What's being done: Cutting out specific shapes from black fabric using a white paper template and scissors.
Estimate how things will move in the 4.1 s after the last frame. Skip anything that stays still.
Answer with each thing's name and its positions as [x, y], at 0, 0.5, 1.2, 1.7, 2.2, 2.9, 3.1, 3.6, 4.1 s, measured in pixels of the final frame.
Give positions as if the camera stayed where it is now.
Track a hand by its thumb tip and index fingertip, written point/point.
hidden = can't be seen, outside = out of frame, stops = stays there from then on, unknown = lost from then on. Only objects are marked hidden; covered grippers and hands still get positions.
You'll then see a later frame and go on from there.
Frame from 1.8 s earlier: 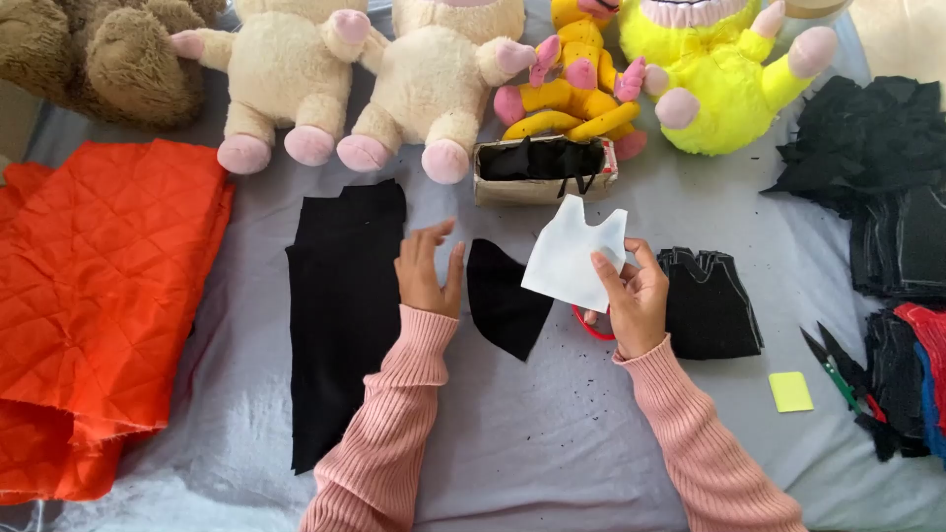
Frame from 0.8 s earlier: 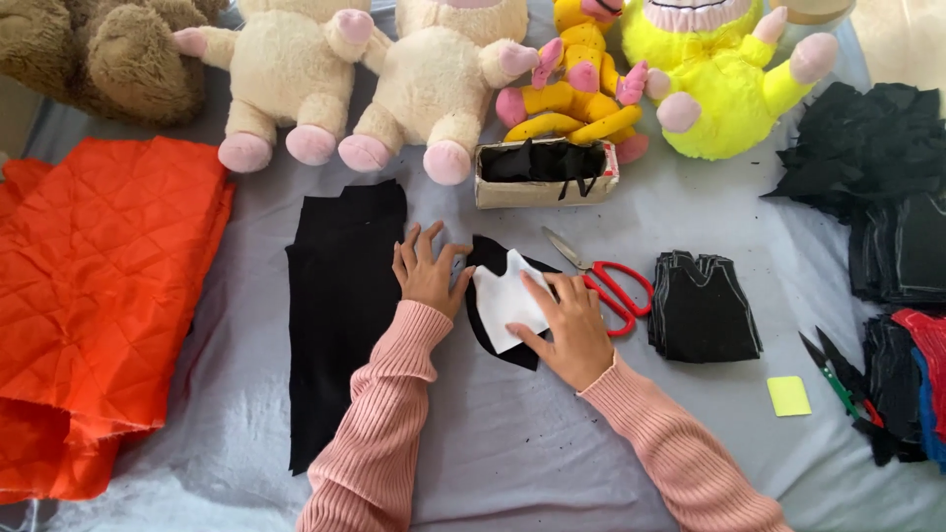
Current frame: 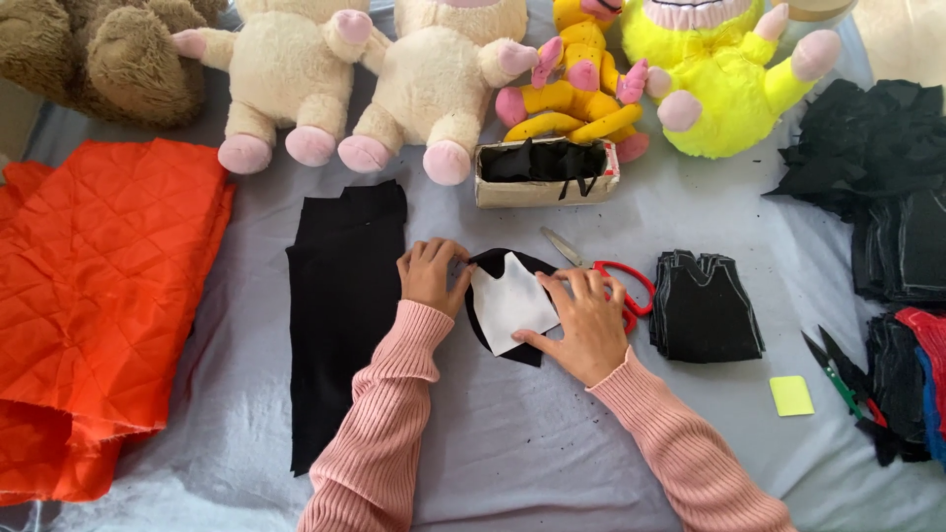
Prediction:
white paper template: [513, 303] [558, 264] [579, 279] [516, 326] [513, 315] stops
left hand: [470, 267]/[464, 264] [497, 278]/[484, 261] [508, 352]/[499, 266] [496, 340]/[481, 250] [497, 331]/[482, 251] unknown
right hand: [517, 337]/[541, 277] [578, 281]/[588, 270] [586, 264]/[606, 246] [517, 333]/[541, 267] [522, 325]/[531, 284] [525, 321]/[528, 284] [524, 324]/[538, 282] [531, 323]/[540, 283] [534, 331]/[540, 293]

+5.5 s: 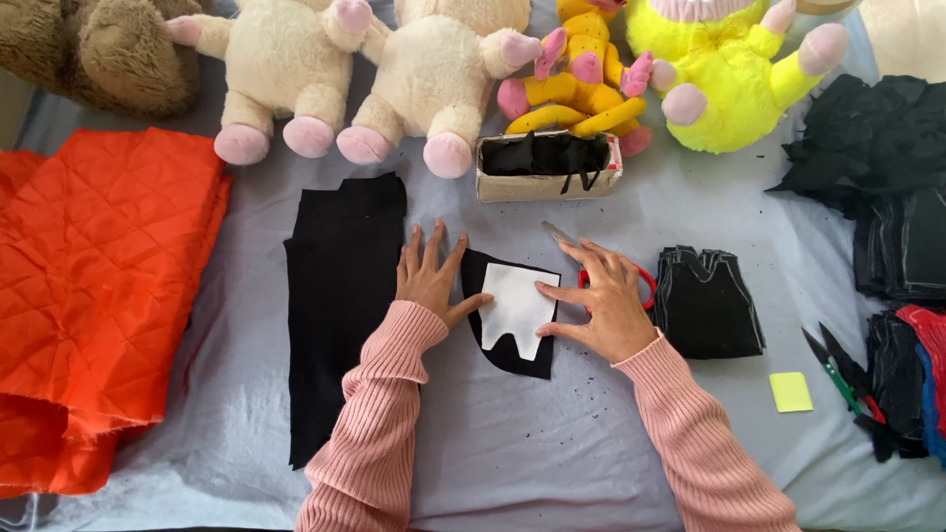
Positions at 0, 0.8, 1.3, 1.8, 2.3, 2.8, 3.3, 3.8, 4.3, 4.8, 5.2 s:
white paper template: [519, 307] [518, 307] [517, 307] [517, 308] [517, 307] [517, 307] [517, 307] [518, 306] [518, 307] [517, 334] [534, 310]
small curved black fabric piece: [511, 312] [511, 312] [511, 312] [511, 312] [511, 312] [511, 312] [511, 312] [512, 314] [512, 316] [474, 317] [492, 310]
left hand: [496, 300]/[464, 238] [495, 307]/[487, 251] [483, 289]/[486, 249] [481, 290]/[486, 250] [480, 289]/[485, 247] [469, 282]/[465, 237] [468, 272]/[449, 260] [487, 298]/[461, 285] [497, 300]/[487, 256] [494, 317]/[508, 247] [499, 306]/[493, 236]
right hand: [537, 332]/[539, 292] [535, 332]/[537, 288] [538, 325]/[538, 290] [549, 302]/[537, 287] [537, 321]/[536, 279] [536, 319]/[534, 278] [537, 313]/[534, 274] [568, 286]/[565, 262] [540, 305]/[543, 274] [598, 271]/[540, 276] [560, 319]/[553, 261]

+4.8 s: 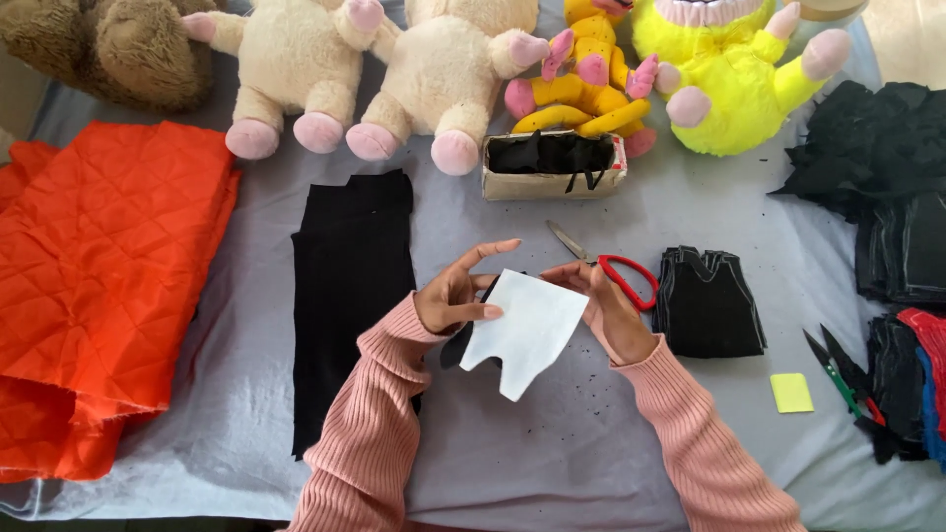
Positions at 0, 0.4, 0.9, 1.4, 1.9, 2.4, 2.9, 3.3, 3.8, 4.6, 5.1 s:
white paper template: [522, 328] [539, 306] [566, 299] [591, 261] [556, 293] [542, 288] [544, 281] [531, 285] [527, 279] [529, 284] [520, 295]
small curved black fabric piece: [482, 307] [499, 301] [536, 328] [520, 277] [520, 264] [520, 264] [520, 264] [520, 264] [520, 264] [526, 276] [523, 279]
left hand: [500, 311]/[515, 242] [504, 301]/[500, 232] [509, 274]/[528, 261] [477, 266]/[478, 243] [499, 280]/[494, 259] [516, 316]/[507, 305] [515, 321]/[503, 283] [500, 314]/[496, 280] [473, 269]/[476, 263] [504, 304]/[495, 259] [462, 275]/[463, 247]
right hand: [604, 267]/[546, 273] [564, 315]/[558, 258] [574, 285]/[576, 273] [605, 265]/[650, 221] [587, 272]/[590, 265] [574, 277]/[576, 269] [575, 281]/[575, 271] [557, 295]/[557, 283] [563, 294]/[561, 278] [590, 289]/[576, 265] [544, 308]/[566, 288]

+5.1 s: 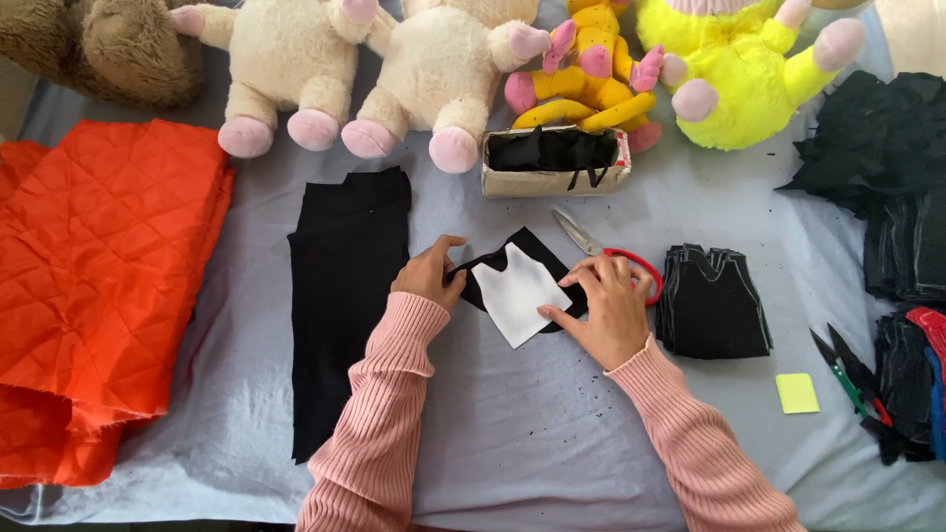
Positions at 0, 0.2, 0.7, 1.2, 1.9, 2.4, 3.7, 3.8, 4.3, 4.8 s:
white paper template: [520, 296] [521, 296] [582, 269] [626, 268] [629, 284] [629, 284] [600, 318] [589, 314] [518, 318] [515, 319]
small curved black fabric piece: [523, 281] [525, 279] [525, 287] [533, 288] [557, 326] [518, 319] stops
left hand: [461, 275]/[462, 246] [461, 274]/[461, 245] [471, 260]/[465, 243] [529, 257]/[513, 245] [524, 318]/[528, 280] [497, 347]/[474, 297] [491, 376]/[479, 315] [485, 362]/[473, 307] [501, 349]/[496, 278] [496, 349]/[483, 272]
right hand: [545, 309]/[567, 288] [531, 320]/[560, 277] [589, 273]/[602, 264] [643, 249]/[652, 239] [566, 343]/[558, 312] [570, 320]/[559, 297] [588, 289]/[584, 261] [584, 281]/[586, 253] [544, 292]/[550, 277] [616, 289]/[613, 263]

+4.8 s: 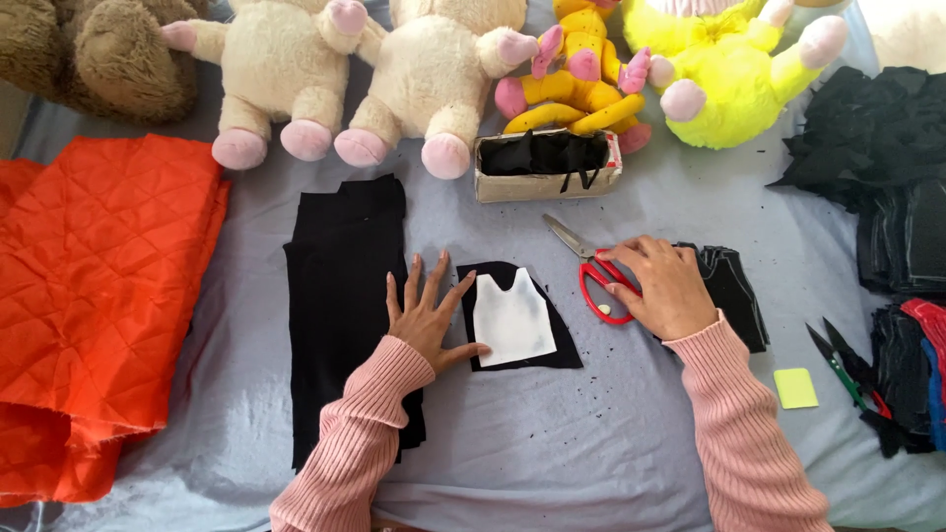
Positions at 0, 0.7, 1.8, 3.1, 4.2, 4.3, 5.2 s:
red-handled scissors: [596, 270] [578, 238] stops
left hand: [492, 350]/[477, 274] [494, 355]/[482, 273] [488, 352]/[481, 280] [478, 331]/[476, 282] [475, 324]/[472, 276] stops
right hand: [610, 288]/[606, 262] [604, 286]/[600, 269] [573, 337]/[529, 333] stops

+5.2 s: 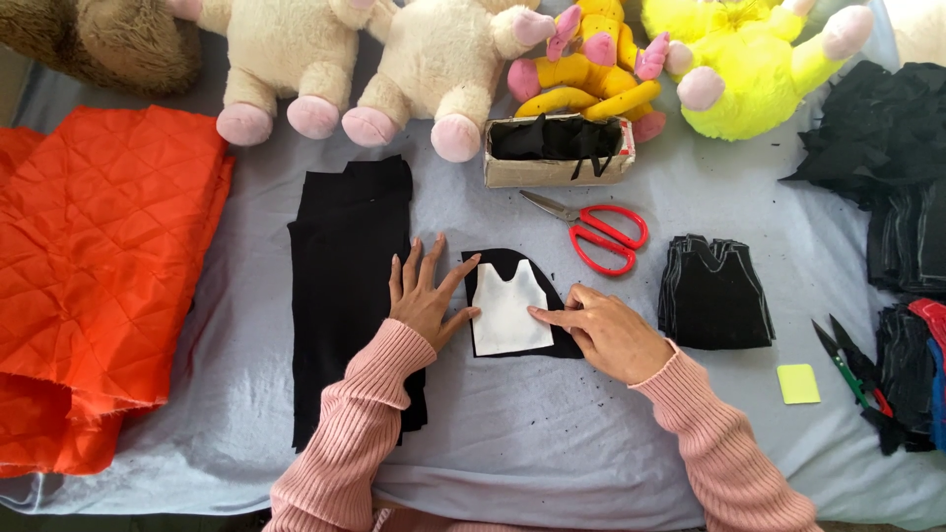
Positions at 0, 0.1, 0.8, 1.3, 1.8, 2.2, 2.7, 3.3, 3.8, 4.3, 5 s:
left hand: [481, 307]/[478, 258] [480, 307]/[477, 259] [495, 321]/[523, 304] [525, 314]/[533, 303] [530, 311]/[532, 310] [527, 308]/[532, 308] [527, 308]/[533, 306] [525, 309]/[535, 295] [526, 309]/[535, 294] [518, 320]/[534, 294] [515, 327]/[537, 296]
right hand: [577, 326]/[537, 320] [576, 326]/[536, 321] [572, 325]/[536, 321] [537, 264]/[534, 260] [523, 256]/[523, 260] [523, 255]/[524, 262] [525, 256]/[527, 261] [533, 257]/[532, 254] [533, 260]/[534, 260] [533, 262]/[534, 262] [533, 251]/[532, 251]

